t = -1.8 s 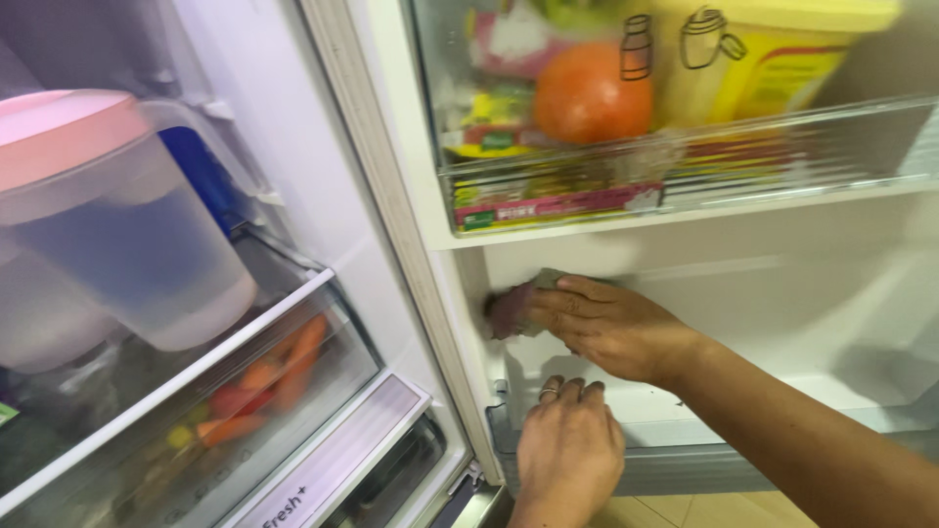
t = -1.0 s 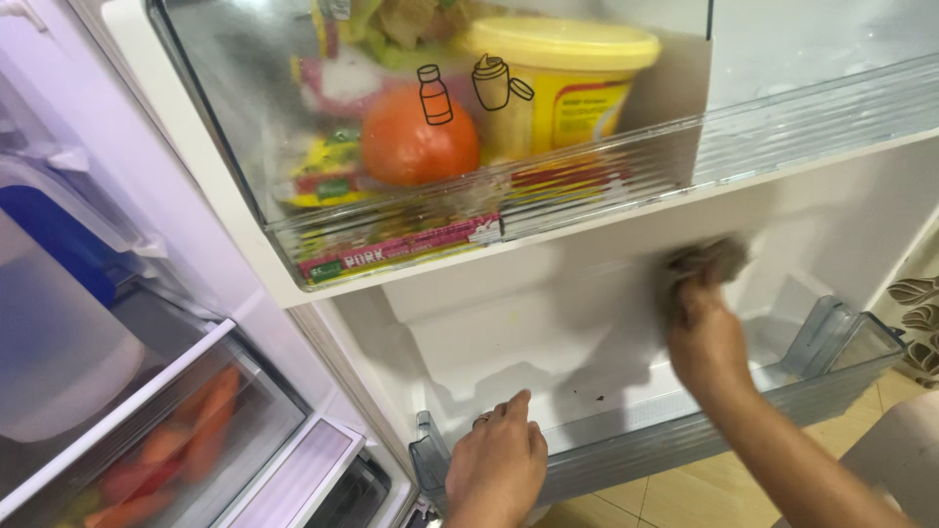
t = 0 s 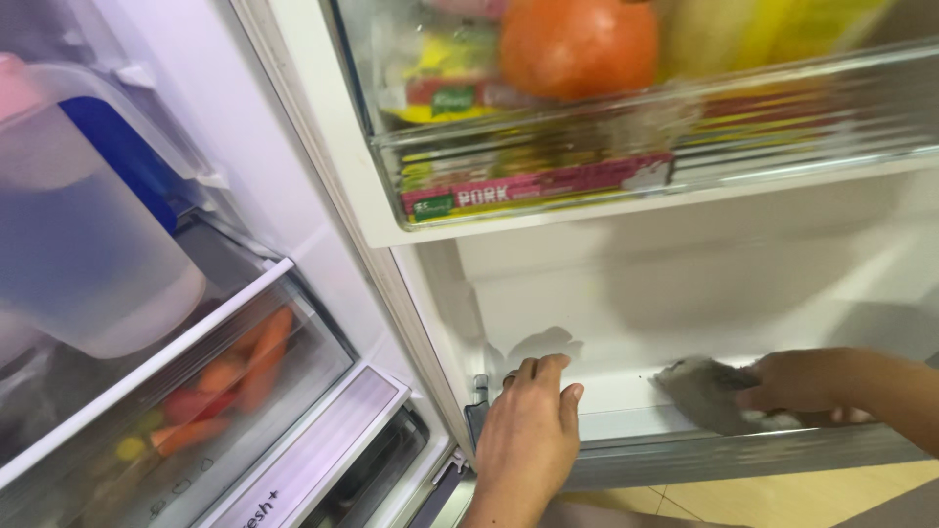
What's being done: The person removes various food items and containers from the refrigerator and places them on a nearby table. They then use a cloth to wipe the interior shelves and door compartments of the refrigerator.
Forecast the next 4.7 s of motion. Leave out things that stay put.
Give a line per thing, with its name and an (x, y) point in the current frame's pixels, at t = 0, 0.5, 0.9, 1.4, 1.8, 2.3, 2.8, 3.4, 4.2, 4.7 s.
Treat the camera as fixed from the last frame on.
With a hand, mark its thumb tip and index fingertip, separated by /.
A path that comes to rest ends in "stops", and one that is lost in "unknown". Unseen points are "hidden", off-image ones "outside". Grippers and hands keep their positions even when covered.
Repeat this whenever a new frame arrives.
grey and purple cleaning cloth: (716, 396) (614, 408) (765, 385) (595, 436) (593, 413) (777, 392) (793, 393) (815, 395) (801, 407) (833, 401)
long clear plastic door bin: (741, 452) (741, 452) (741, 452) (741, 452) (741, 452) (741, 452) (741, 452) (741, 452) (717, 447) (725, 447)
left hand: (576, 391)/(562, 364) (560, 381)/(560, 359) (544, 388)/(551, 358) (520, 361)/(534, 348) (527, 362)/(532, 340) (565, 375)/(557, 368) (575, 377)/(565, 377) (620, 404)/(594, 380) (665, 458)/(635, 456) (753, 459)/(712, 468)
right hand: (744, 400)/(754, 402) (628, 399)/(614, 402) (724, 373)/(717, 377) (538, 428)/(530, 417) (607, 417)/(569, 400) (794, 424)/(800, 422) (697, 447)/(692, 440) (847, 392)/(782, 378) (827, 438)/(807, 412) (868, 438)/(845, 402)

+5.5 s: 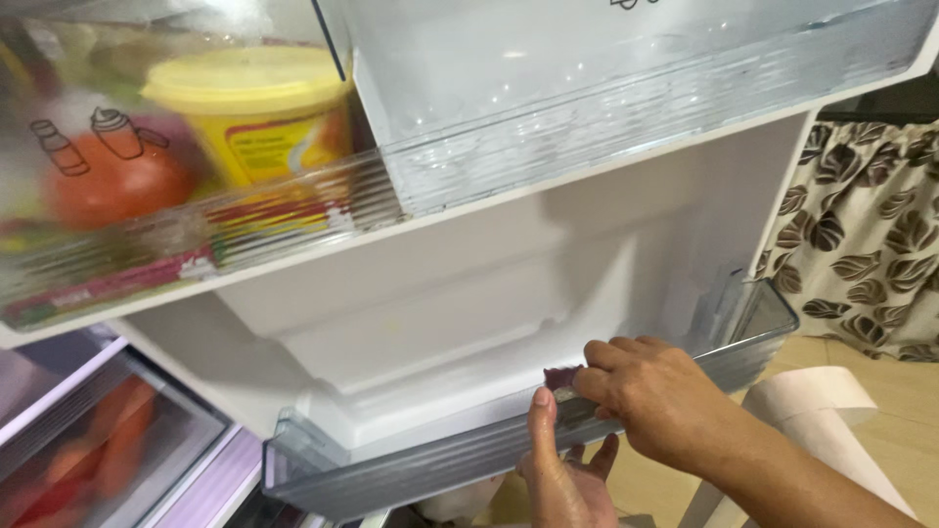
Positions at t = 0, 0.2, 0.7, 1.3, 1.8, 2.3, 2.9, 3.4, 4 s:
grey and purple cleaning cloth: (568, 389) (570, 391) (580, 373) (610, 348) (559, 463) outside outside outside outside
long clear plastic door bin: (536, 437) (553, 417) (560, 396) (541, 377) (482, 455) outside outside outside outside
left hand: (535, 382)/(552, 377) (492, 395)/(522, 388) (483, 400)/(490, 422) (490, 432)/(489, 427) outside/(391, 494) outside outside outside outside
right hand: (599, 404)/(586, 387) (600, 407)/(568, 372) (600, 383)/(585, 350) (633, 362)/(619, 331) (618, 510)/(581, 497) outside outside outside outside

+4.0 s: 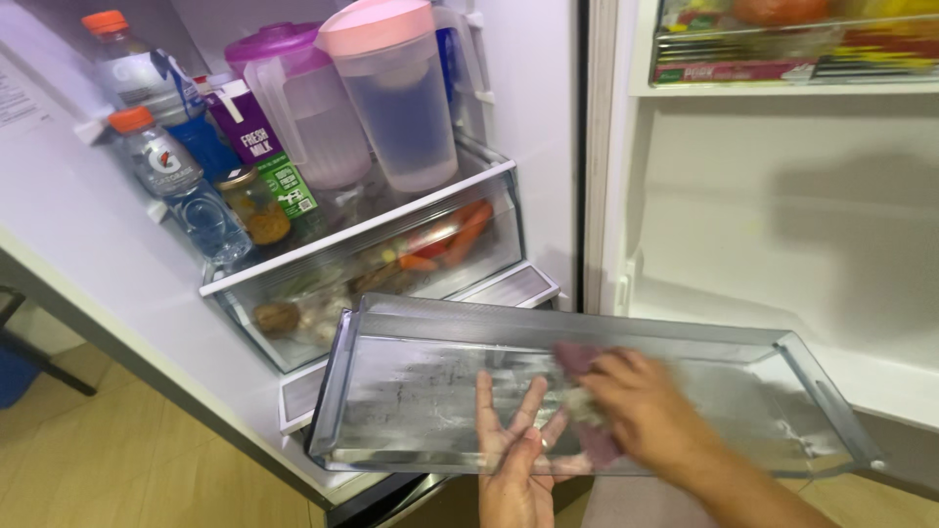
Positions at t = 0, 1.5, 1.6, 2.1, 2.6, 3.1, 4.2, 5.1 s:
grey and purple cleaning cloth: (585, 400) (648, 403) (706, 332) (534, 377) (592, 352) (483, 337) (470, 342) (512, 380)
long clear plastic door bin: (580, 399) (529, 360) (548, 355) (567, 360) (588, 354) (616, 370) (537, 397) (518, 392)
left hand: (532, 427)/(480, 374) (483, 393)/(472, 350) (488, 395)/(475, 350) (496, 392)/(521, 354) (499, 394)/(525, 347) (560, 412)/(558, 377) (471, 403)/(482, 391) (491, 403)/(486, 384)
right hand: (610, 410)/(577, 380) (677, 400)/(634, 367) (731, 336)/(713, 277) (557, 396)/(536, 358) (614, 375)/(591, 325) (442, 368)/(386, 341) (518, 362)/(460, 348) (536, 389)/(484, 360)

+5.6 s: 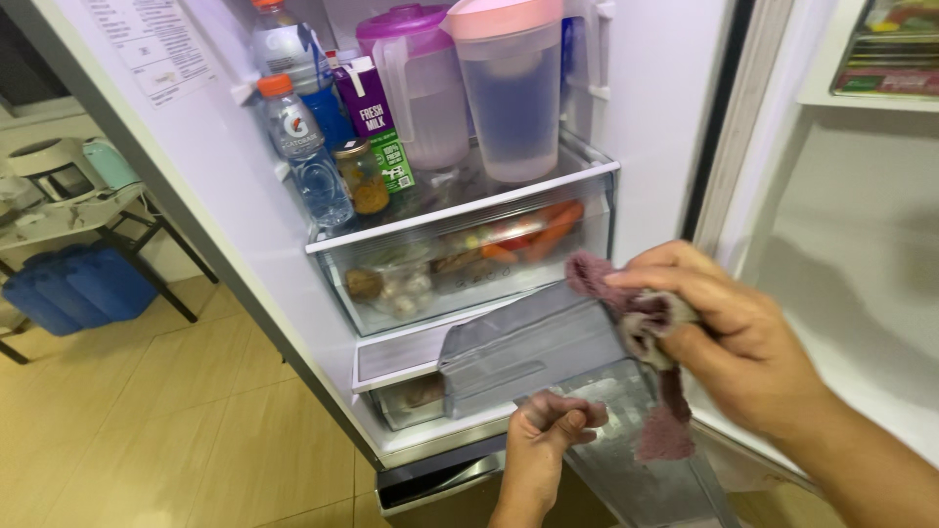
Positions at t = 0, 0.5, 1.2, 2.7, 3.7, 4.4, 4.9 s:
grey and purple cleaning cloth: (646, 334) (626, 354) (640, 379) (656, 365) (773, 380) (572, 322) (597, 369)
long clear plastic door bin: (602, 418) (602, 423) (616, 418) (545, 368) (468, 297) (546, 342) (562, 336)
left hand: (579, 411)/(582, 410) (571, 414)/(575, 405) (579, 413)/(578, 408) (504, 362)/(506, 358) (563, 375)/(557, 343) (602, 394)/(594, 359) (602, 404)/(589, 365)
right hand: (670, 337)/(619, 298) (663, 382)/(612, 350) (693, 393)/(626, 345) (667, 413)/(650, 388) (741, 401)/(763, 373) (581, 357)/(571, 306) (645, 417)/(634, 362)

